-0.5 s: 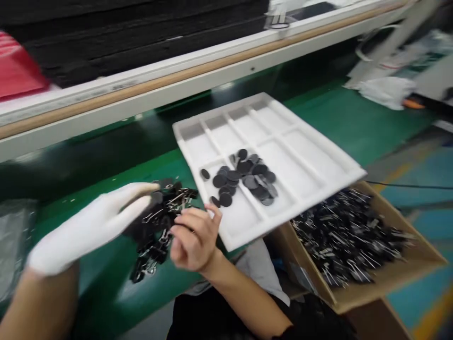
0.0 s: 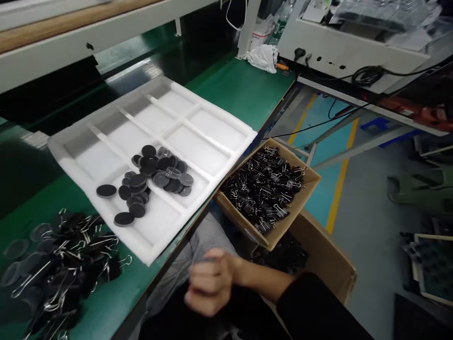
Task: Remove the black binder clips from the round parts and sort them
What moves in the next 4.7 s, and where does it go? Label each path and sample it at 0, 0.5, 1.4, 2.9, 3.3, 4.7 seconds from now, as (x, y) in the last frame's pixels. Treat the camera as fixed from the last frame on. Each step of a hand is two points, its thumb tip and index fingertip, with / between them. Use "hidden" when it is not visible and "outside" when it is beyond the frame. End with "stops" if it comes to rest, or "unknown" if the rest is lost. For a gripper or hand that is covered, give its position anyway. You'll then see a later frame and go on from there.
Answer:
handful of black binder clips: hidden (253, 177) (254, 181) (298, 177) (120, 201) (63, 263)
left hand: (227, 245)/(227, 235) (244, 169)/(240, 168) (243, 168)/(240, 173) (281, 160)/(288, 154) (80, 217)/(103, 182) outside/(16, 252)
right hand: (188, 300)/(188, 299) (256, 160)/(260, 158) (250, 178)/(252, 172) (287, 171)/(281, 178) unknown

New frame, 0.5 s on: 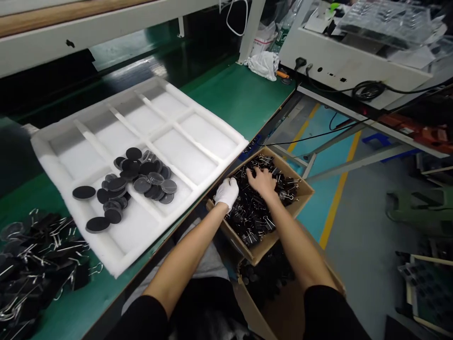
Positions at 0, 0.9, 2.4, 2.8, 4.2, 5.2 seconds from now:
handful of black binder clips: (246, 185) (246, 189) (279, 196) (77, 213) (29, 267) (29, 267)
left hand: (235, 178)/(232, 176) (235, 176)/(233, 180) (260, 178)/(271, 171) (20, 233)/(56, 194) outside unknown
right hand: (248, 169)/(254, 167) (241, 186)/(244, 180) (262, 194)/(255, 200) unknown

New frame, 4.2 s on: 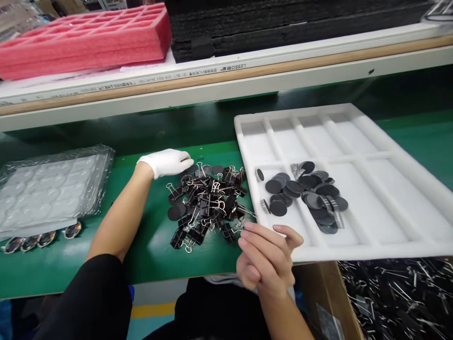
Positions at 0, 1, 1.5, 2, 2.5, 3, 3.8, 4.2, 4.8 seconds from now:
handful of black binder clips: hidden hidden hidden (397, 304) (391, 300) (421, 310) outside hidden (213, 129)
right hand: (252, 262)/(234, 242) (242, 282)/(243, 263) outside/(449, 306) (404, 285)/(403, 283) (383, 289)/(388, 289) (405, 296)/(411, 294) outside unknown

